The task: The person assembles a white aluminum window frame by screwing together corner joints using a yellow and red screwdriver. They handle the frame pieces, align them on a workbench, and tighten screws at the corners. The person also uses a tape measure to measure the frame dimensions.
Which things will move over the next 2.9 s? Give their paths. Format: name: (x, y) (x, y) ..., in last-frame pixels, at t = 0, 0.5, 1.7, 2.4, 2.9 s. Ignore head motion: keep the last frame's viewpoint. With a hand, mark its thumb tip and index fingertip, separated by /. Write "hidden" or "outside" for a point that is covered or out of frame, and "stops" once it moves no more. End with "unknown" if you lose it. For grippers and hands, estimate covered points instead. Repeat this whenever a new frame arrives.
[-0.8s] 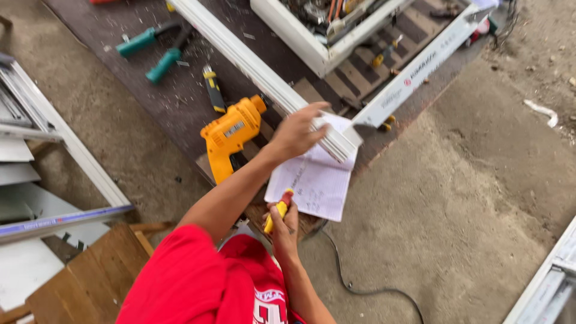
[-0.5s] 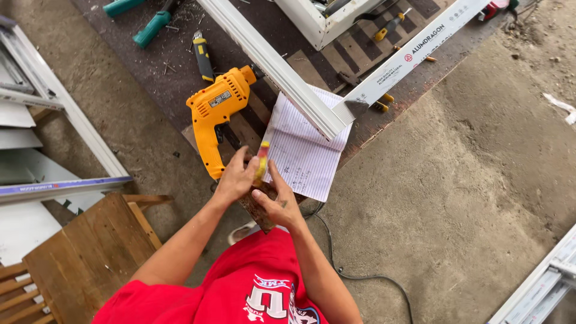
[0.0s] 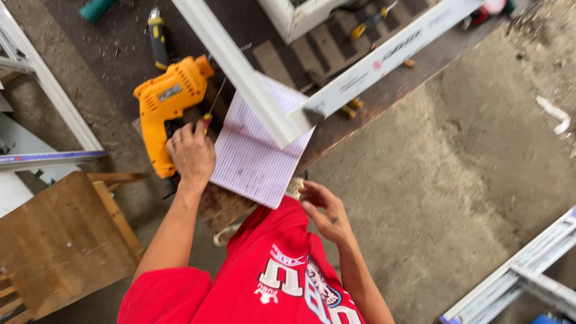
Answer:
yellow and red screwdriver: (207, 120) (199, 125) (195, 134) stops
red and black tape measure: (486, 10) (486, 10) hidden (481, 7) (415, 130)
left hand: (207, 140)/(200, 122) (207, 123)/(191, 115) (213, 142)/(202, 136) (292, 126)/(289, 119) (435, 147)/(398, 115)
right hand: (306, 203)/(306, 183) (399, 133)/(395, 113) outside (449, 36)/outside (410, 146)/(396, 129)

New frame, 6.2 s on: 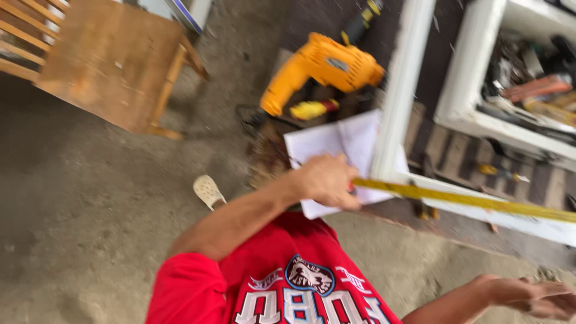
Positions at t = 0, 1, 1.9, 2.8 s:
red and black tape measure: (348, 186) outside outside outside
left hand: (352, 203)/(348, 184) outside outside outside
right hand: (547, 277)/(565, 284) outside outside outside

